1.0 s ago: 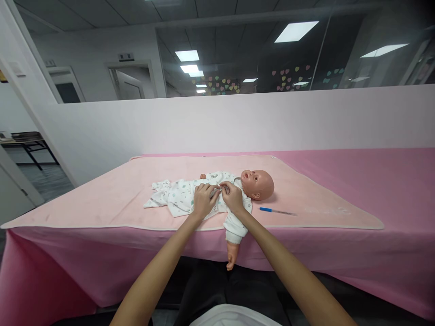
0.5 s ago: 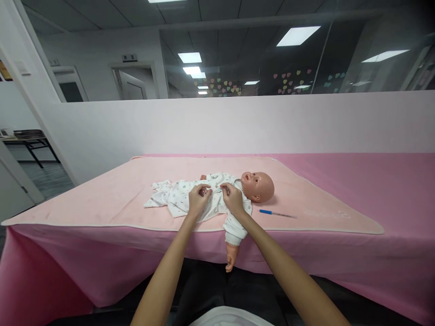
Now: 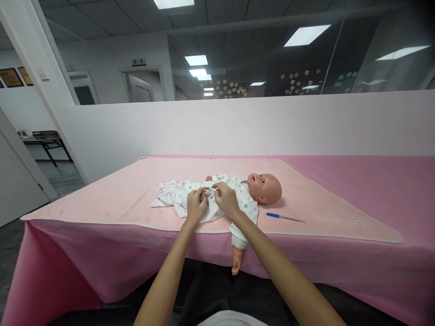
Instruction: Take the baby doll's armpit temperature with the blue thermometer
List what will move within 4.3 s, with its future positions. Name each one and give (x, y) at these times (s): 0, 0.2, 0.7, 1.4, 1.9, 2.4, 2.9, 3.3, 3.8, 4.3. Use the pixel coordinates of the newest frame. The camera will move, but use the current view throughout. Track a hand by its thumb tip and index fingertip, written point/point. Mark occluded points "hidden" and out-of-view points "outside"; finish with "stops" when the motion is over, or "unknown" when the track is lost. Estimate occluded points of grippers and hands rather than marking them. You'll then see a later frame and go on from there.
left hand: (205, 197)/(210, 190) (203, 196)/(210, 192) (206, 196)/(209, 199) (211, 199)/(213, 194) (211, 198)/(212, 196) (211, 198)/(211, 199) (202, 191)/(200, 192) (213, 197)/(214, 195) (207, 195)/(208, 193) (203, 193)/(204, 190)
right hand: (220, 192)/(213, 189) (215, 198)/(210, 194) (215, 193)/(213, 194) (217, 194)/(213, 194) (218, 195)/(213, 194) (217, 194)/(213, 193) (218, 193)/(214, 192) (219, 193)/(215, 193) (262, 203)/(257, 198) (296, 212)/(296, 214)

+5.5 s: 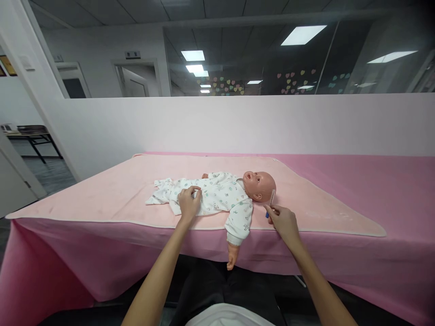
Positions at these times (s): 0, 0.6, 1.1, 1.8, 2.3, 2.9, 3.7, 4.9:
blue-tipped thermometer: (271, 205) (269, 203) (264, 194) (263, 154) (251, 178) (240, 191) hidden (255, 195)
right hand: (265, 206)/(266, 215) (265, 206)/(265, 215) (259, 192)/(258, 194) (286, 141)/(275, 154) (265, 166)/(277, 176) (254, 177)/(269, 181) unknown

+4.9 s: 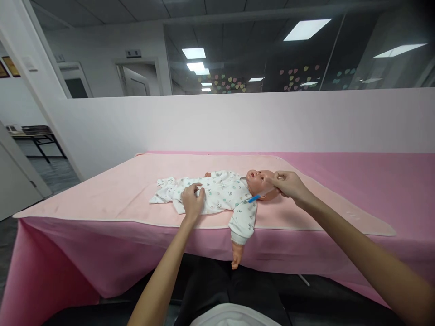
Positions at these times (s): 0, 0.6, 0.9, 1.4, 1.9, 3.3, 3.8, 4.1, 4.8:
blue-tipped thermometer: (262, 195) (274, 208) stops
left hand: (201, 189)/(203, 187) (242, 186)/(243, 184) (239, 188)/(242, 186) (237, 186)/(239, 188) (233, 185)/(232, 192) (223, 189)/(225, 186) stops
right hand: (266, 182)/(279, 187) (283, 203)/(285, 203) (283, 203)/(286, 203) (269, 200)/(269, 201) (239, 188)/(233, 180) (233, 187)/(229, 183) (225, 190)/(222, 186) (224, 190)/(222, 185) (225, 189)/(225, 189)

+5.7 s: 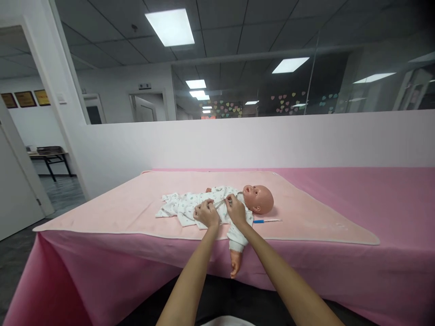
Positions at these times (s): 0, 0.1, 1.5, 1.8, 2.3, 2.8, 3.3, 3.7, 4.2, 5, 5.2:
left hand: (209, 204)/(214, 202) (209, 205)/(214, 203) (210, 204)/(206, 198) (207, 204)/(204, 199) (208, 201)/(208, 198) (208, 202)/(209, 199) (206, 202)/(208, 202) (206, 202)/(207, 202) (204, 202)/(206, 202) (206, 200)/(207, 199) (208, 198)/(209, 200)
right hand: (227, 199)/(227, 200) (227, 199)/(226, 200) (231, 202)/(232, 200) (231, 204)/(232, 203) (232, 208)/(231, 211) (233, 207)/(232, 210) (233, 208)/(233, 211) (232, 208)/(232, 211) (232, 208)/(232, 210) (236, 205)/(236, 204) (239, 205)/(239, 199)

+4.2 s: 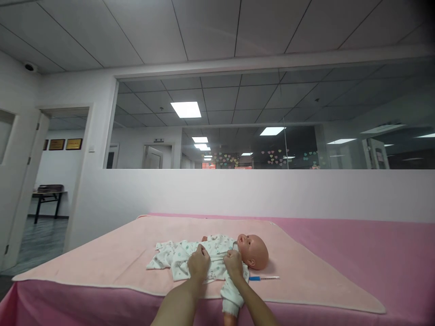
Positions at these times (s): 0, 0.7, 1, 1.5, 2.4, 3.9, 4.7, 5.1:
white patterned baby onesie: (205, 257) (207, 258) (209, 257) (210, 255) (210, 255) (209, 257) (211, 254) (212, 252)
right hand: (230, 260)/(230, 262) (234, 256)/(233, 255) (236, 255)/(236, 249) (240, 254)/(238, 259) (239, 245)/(244, 243) (239, 250)/(242, 259) (238, 248)/(243, 256) (237, 246)/(243, 255)

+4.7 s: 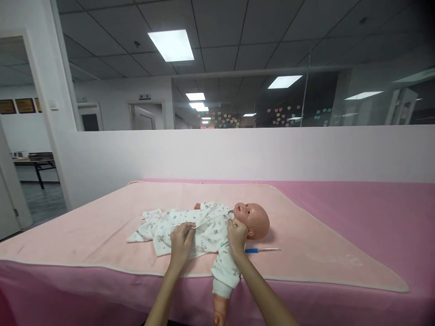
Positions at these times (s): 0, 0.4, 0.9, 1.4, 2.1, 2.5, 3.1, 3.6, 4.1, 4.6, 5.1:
blue-tipped thermometer: (262, 250) (262, 250) (262, 250) (262, 250) (259, 249) (261, 251) (267, 252) (230, 208) hidden hidden hidden
left hand: (192, 228)/(196, 228) (192, 227)/(197, 226) (197, 225)/(198, 222) (193, 228)/(197, 226) (188, 226)/(188, 221) (184, 226)/(186, 221) unknown
right hand: (232, 221)/(236, 231) (231, 220)/(237, 231) (216, 225)/(224, 238) (212, 236)/(224, 247) (274, 248)/(271, 243) (278, 255)/(270, 246) (287, 257)/(280, 254) (243, 208)/(240, 206) unknown

